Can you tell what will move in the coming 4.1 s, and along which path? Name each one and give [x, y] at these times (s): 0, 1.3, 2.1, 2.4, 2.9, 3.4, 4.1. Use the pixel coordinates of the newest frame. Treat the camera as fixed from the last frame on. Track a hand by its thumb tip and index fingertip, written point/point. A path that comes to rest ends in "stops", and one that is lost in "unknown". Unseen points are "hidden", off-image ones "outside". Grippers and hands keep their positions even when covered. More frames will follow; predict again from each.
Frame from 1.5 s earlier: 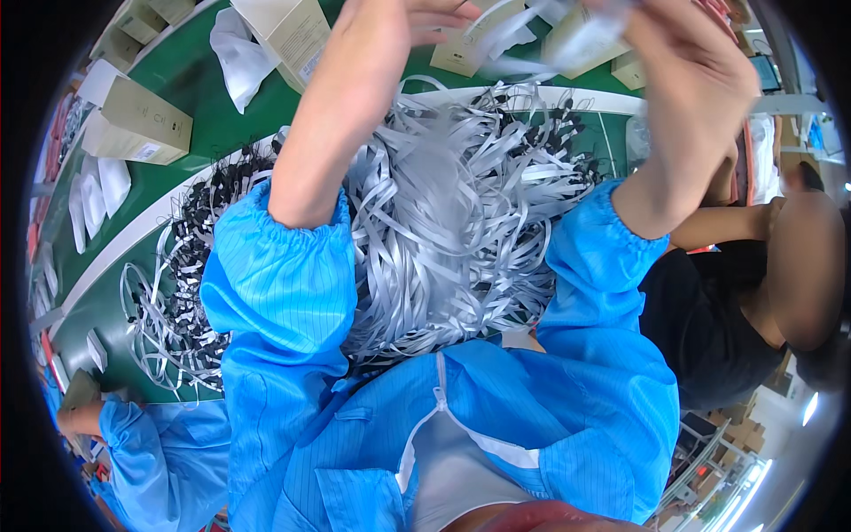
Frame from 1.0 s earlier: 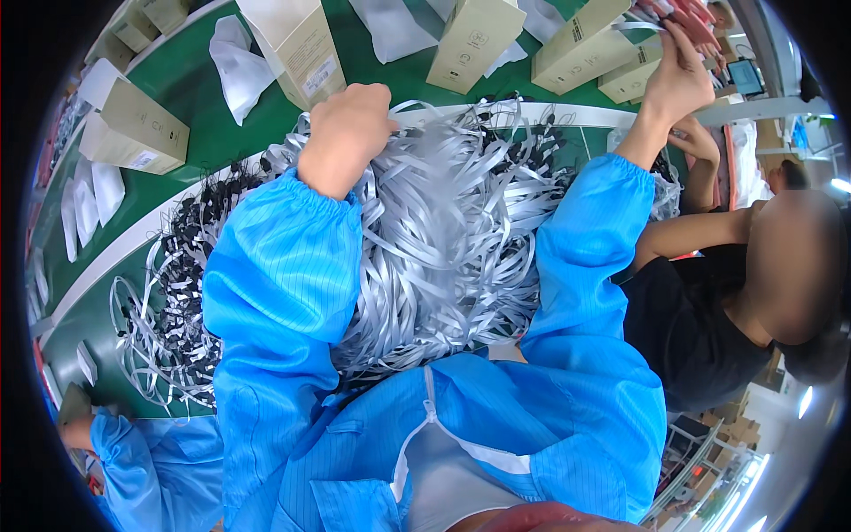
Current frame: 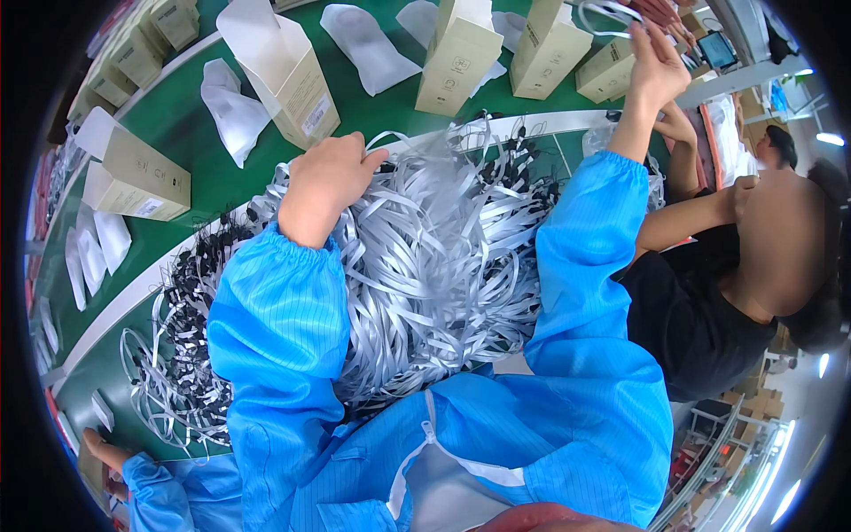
silver ribbon lanyard: hidden hidden [488, 73] [532, 23] [193, 137] [450, 57] [338, 85]
left hand: [381, 153]/[355, 161] [383, 159]/[378, 150] [465, 142]/[452, 150] [417, 173]/[417, 190] unknown
right hand: [634, 27]/[644, 21] [642, 35]/[628, 22] [520, 50]/[497, 45] [715, 130]/[644, 72] [405, 192]/[398, 202] [483, 48]/[466, 70] [447, 75]/[431, 83]

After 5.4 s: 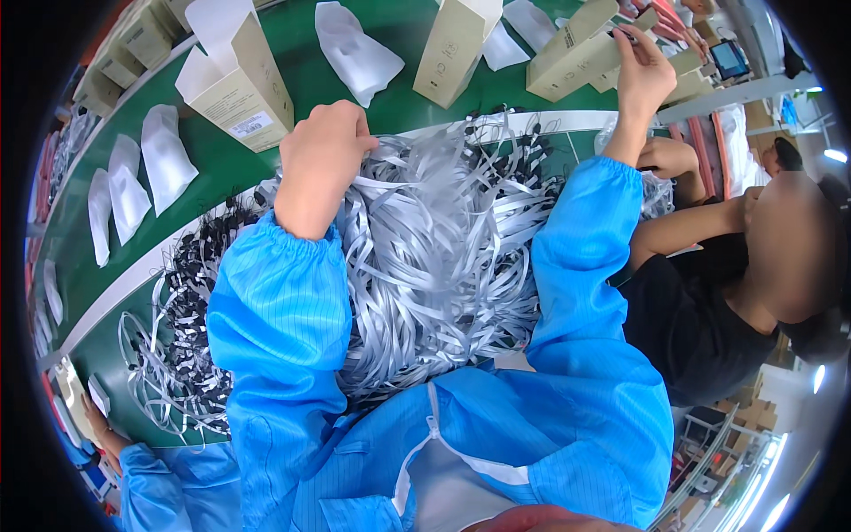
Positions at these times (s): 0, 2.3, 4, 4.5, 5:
silver ribbon lanyard: hidden [425, 131] outside hidden hidden
left hand: [367, 142]/[354, 139] [216, 167]/[219, 142] [447, 119]/[439, 107] [447, 134]/[437, 132] [491, 81]/[502, 39]
right hand: [622, 33]/[631, 28] [468, 108]/[451, 121] [642, 1]/outside outside outside

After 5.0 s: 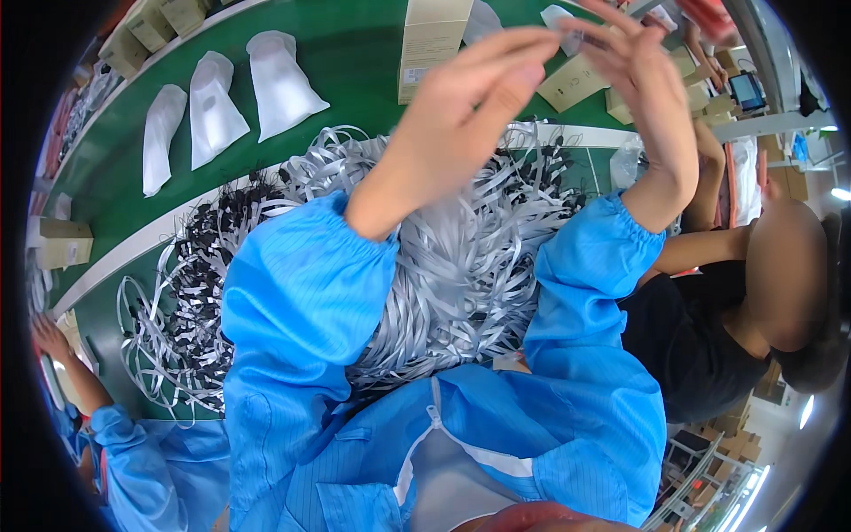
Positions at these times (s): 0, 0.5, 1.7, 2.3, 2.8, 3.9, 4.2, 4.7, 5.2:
silver ribbon lanyard: hidden [315, 39] [641, 119] [531, 65] [515, 52] hidden hidden hidden hidden
right hand: [644, 21]/[603, 5] [480, 137]/[470, 141] [762, 93]/[732, 83] [705, 62]/[676, 34] [469, 5]/[457, 21] outside outside/[547, 7] [560, 13]/[574, 15] [551, 41]/[567, 42]

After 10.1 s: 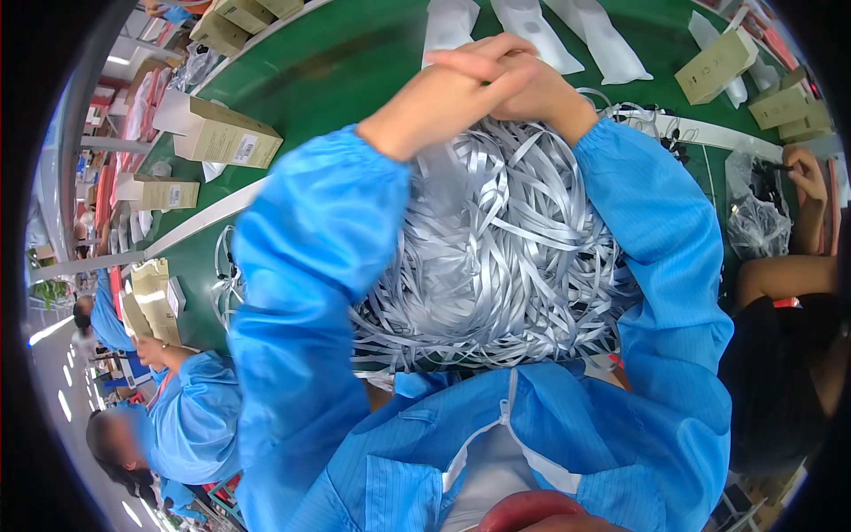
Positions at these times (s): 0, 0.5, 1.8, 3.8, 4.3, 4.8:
silver ribbon lanyard: hidden hidden [378, 41] [434, 71] [422, 49] [511, 83]
left hand: [522, 80]/[524, 49] [418, 159]/[433, 146] [386, 59]/[477, 79] [411, 68]/[469, 101] [397, 59]/[394, 120] [437, 75]/[466, 135]
right hand: [468, 85]/[435, 58] [488, 55]/[484, 58] outside/[413, 0] outside unknown

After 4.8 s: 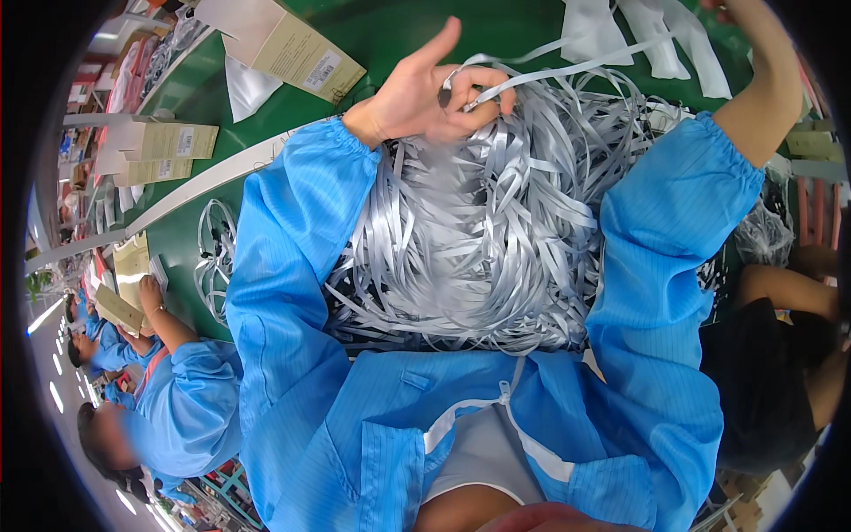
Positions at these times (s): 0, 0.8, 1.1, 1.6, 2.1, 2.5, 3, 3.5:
silver ribbon lanyard: [558, 66] [470, 29] [402, 32] [449, 63] [491, 48] [450, 64] [461, 78] [446, 70]
left hand: [483, 46]/[505, 110] [434, 12]/[423, 64] [398, 17]/[455, 73] [415, 5]/[481, 38] [483, 85]/[516, 140] [423, 10]/[502, 30] [426, 16]/[499, 88] [432, 18]/[526, 82]

